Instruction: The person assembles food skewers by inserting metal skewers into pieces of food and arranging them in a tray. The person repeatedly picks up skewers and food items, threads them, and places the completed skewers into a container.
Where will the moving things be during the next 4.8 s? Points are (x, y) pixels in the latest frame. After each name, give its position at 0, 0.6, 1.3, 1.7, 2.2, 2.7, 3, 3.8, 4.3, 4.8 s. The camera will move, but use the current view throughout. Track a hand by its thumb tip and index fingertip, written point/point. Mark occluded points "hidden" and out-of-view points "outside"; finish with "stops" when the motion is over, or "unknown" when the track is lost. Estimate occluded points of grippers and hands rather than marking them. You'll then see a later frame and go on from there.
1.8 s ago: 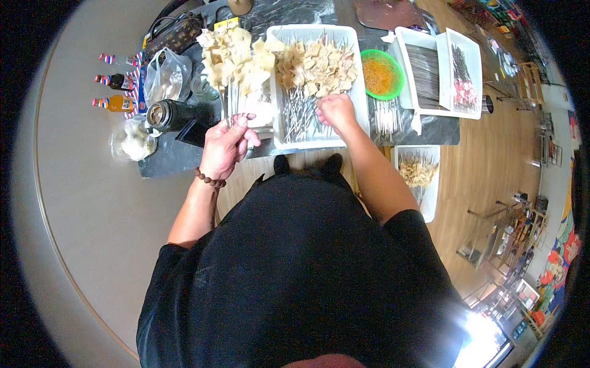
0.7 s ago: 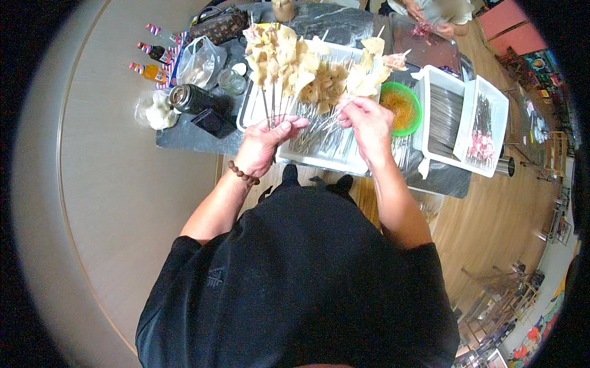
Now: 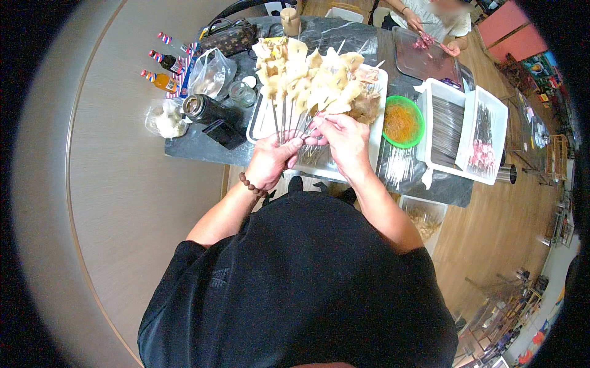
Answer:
bunch of metal skewers with pale meat: (297, 87) (298, 84) (336, 94) (337, 96) (337, 99) (341, 102) (342, 102) (299, 83) (321, 98) (304, 138)
left hand: (300, 140)/(305, 137) (300, 138)/(306, 137) (313, 140)/(316, 147) (306, 135)/(313, 150) (298, 134)/(313, 150) (296, 130)/(311, 148) (312, 137)/(320, 146) (307, 131)/(314, 129) (333, 156)/(326, 148) (345, 169)/(357, 162)
right hand: (319, 121)/(316, 118) (313, 122)/(308, 121) (313, 118)/(315, 119) (314, 120)/(315, 117) (310, 120)/(303, 119) (313, 122)/(308, 122) (318, 121)/(309, 118) (331, 136)/(323, 139) (344, 157)/(342, 167) (359, 168)/(355, 177)

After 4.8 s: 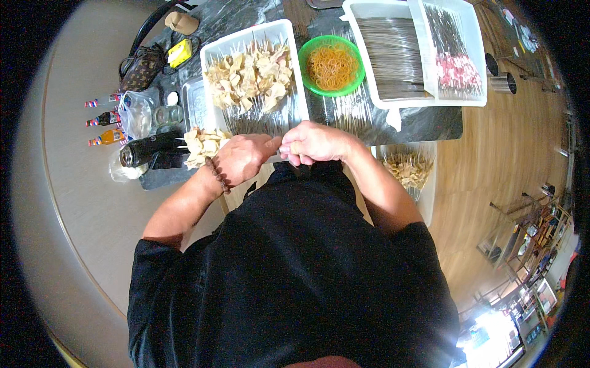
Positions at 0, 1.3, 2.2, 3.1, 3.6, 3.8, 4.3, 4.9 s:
bunch of metal skewers with pale meat: (210, 145) (173, 162) (199, 160) (178, 160) (181, 153) (179, 165) (178, 168) (255, 107)
thin orange rubber band: hidden (331, 69) (268, 122) (282, 134) (252, 148) (271, 131) (261, 148) hidden
left hand: (267, 155)/(281, 140) (213, 145)/(211, 148) (263, 111)/(256, 130) (246, 141)/(248, 140) (245, 138)/(247, 138) (248, 144)/(249, 142) (241, 153)/(241, 156) (298, 192)/(308, 178)
right hand: (285, 146)/(286, 156) (337, 57)/(329, 58) (275, 132)/(270, 126) (289, 109)/(291, 113) (252, 144)/(257, 149) (280, 118)/(283, 121) (260, 124)/(262, 128) (289, 130)/(273, 137)

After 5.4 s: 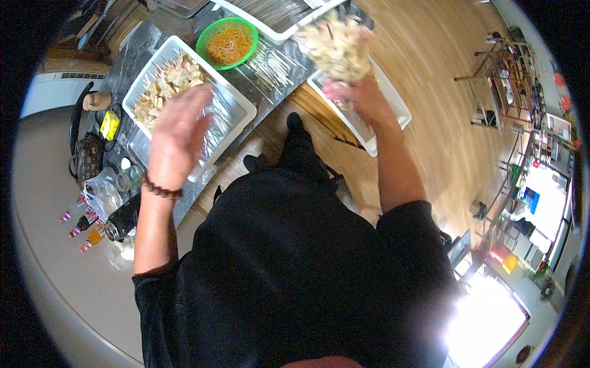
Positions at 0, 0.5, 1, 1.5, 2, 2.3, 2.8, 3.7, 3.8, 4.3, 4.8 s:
bunch of metal skewers with pale meat: (339, 55) (350, 92) (349, 101) (353, 88) stops
left hand: (207, 115)/(211, 89) (186, 162)/(181, 150) (203, 143)/(195, 135) (183, 153)/(176, 151) (197, 142)/(182, 136) (196, 138)/(180, 136) (200, 131)/(195, 141) (186, 128)/(192, 132) (183, 131)/(190, 134) (169, 135)/(179, 135) (174, 128)/(184, 124)
right hand: (332, 91)/(331, 85) (349, 116)/(355, 118) (354, 118)/(357, 119) (222, 113)/(224, 112) (205, 121)/(213, 116) (202, 120)/(212, 114) (201, 118)/(207, 115) (196, 105)/(198, 107) (199, 102)/(200, 105) (203, 89)/(204, 93) (203, 90)/(206, 95)

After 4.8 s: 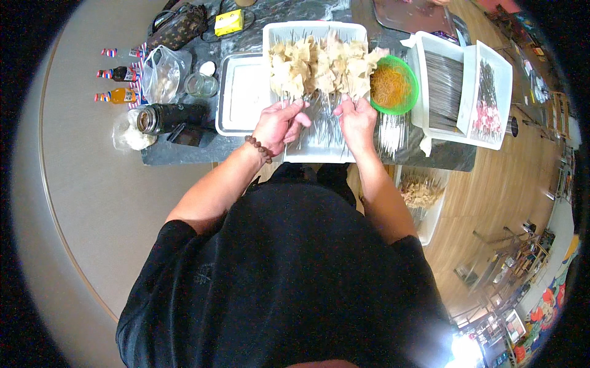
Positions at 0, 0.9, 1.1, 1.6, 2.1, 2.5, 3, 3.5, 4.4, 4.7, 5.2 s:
bunch of metal skewers with pale meat: (318, 78) (316, 80) (315, 79) (315, 80) (291, 29) (302, 14) (289, 12) (300, 23) (279, 39) (268, 41) (296, 52)
left hand: (297, 101)/(308, 107) (317, 102)/(330, 110) (316, 104)/(328, 114) (311, 106)/(326, 111) (299, 72)/(322, 70) (347, 62)/(357, 54) (338, 70)/(347, 64) (347, 87)/(356, 82) (288, 100)/(302, 113) (282, 105)/(297, 112) (281, 107)/(296, 129)
right hand: (345, 98)/(342, 103) (326, 109)/(325, 120) (328, 110)/(323, 114) (340, 121)/(335, 119) (333, 109)/(319, 112) (363, 80)/(346, 71) (359, 87)/(338, 82) (371, 76)/(348, 82) (303, 89)/(301, 83) (290, 90)/(282, 86) (284, 91)/(280, 91)

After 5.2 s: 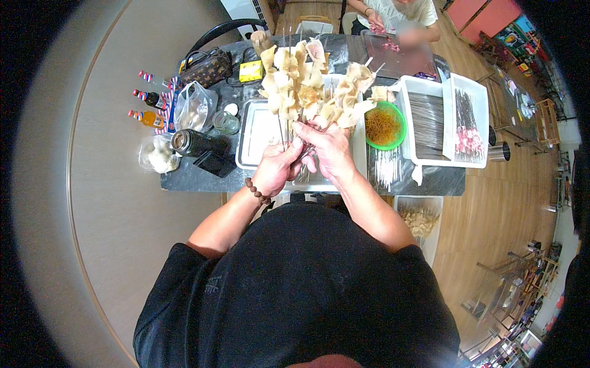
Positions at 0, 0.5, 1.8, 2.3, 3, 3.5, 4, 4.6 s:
bunch of metal skewers with pale meat: (309, 97) (315, 102) (317, 110) (297, 106) (285, 157) (245, 173) (247, 177) (249, 169)
thin orange rubber band: hidden hidden hidden hidden hidden hidden (377, 131) (390, 122)
left hand: (296, 139)/(308, 157) (301, 142)/(312, 161) (299, 156)/(308, 154) (320, 148)/(331, 143) (335, 179)/(340, 167) (300, 165)/(294, 167) (304, 166)/(296, 169) (313, 161)/(302, 166)
right hand: (301, 124)/(297, 125) (299, 129)/(295, 131) (301, 138)/(297, 139) (323, 152)/(312, 161) (345, 174)/(348, 183) (374, 135)/(373, 134) (377, 128)/(376, 127) (395, 117)/(391, 113)

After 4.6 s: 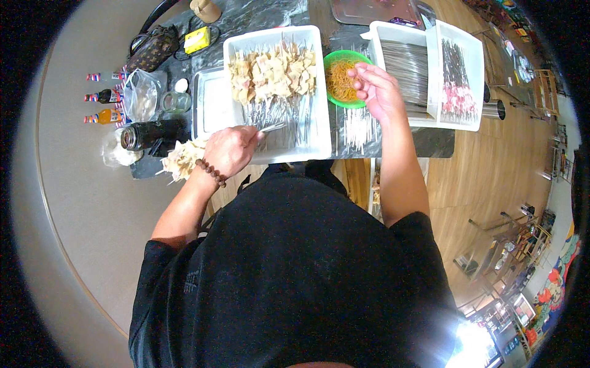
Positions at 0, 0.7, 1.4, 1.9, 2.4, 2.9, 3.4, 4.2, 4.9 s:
bunch of metal skewers with pale meat: (192, 156) (199, 140) (158, 136) (165, 140) (228, 132) (245, 147) (214, 127) (211, 121) (192, 123)
thin orange rubber band: (356, 76) (333, 107) (311, 132) (324, 133) (308, 106) (319, 106) (308, 125) (304, 136) (311, 112)
left hand: (261, 134)/(251, 140) (278, 115)/(270, 117) (205, 130)/(202, 132) (210, 129)/(208, 130) (303, 120)/(303, 107) (317, 125)/(314, 127) (302, 122)/(294, 121) (282, 137)/(286, 135) (289, 99)/(296, 98)
right hand: (362, 70)/(358, 66) (336, 102)/(329, 89) (312, 127)/(305, 118) (322, 130)/(316, 120) (365, 86)/(304, 76) (377, 88)/(314, 75) (316, 137)/(299, 130) (306, 136)/(305, 135) (320, 114)/(317, 113)

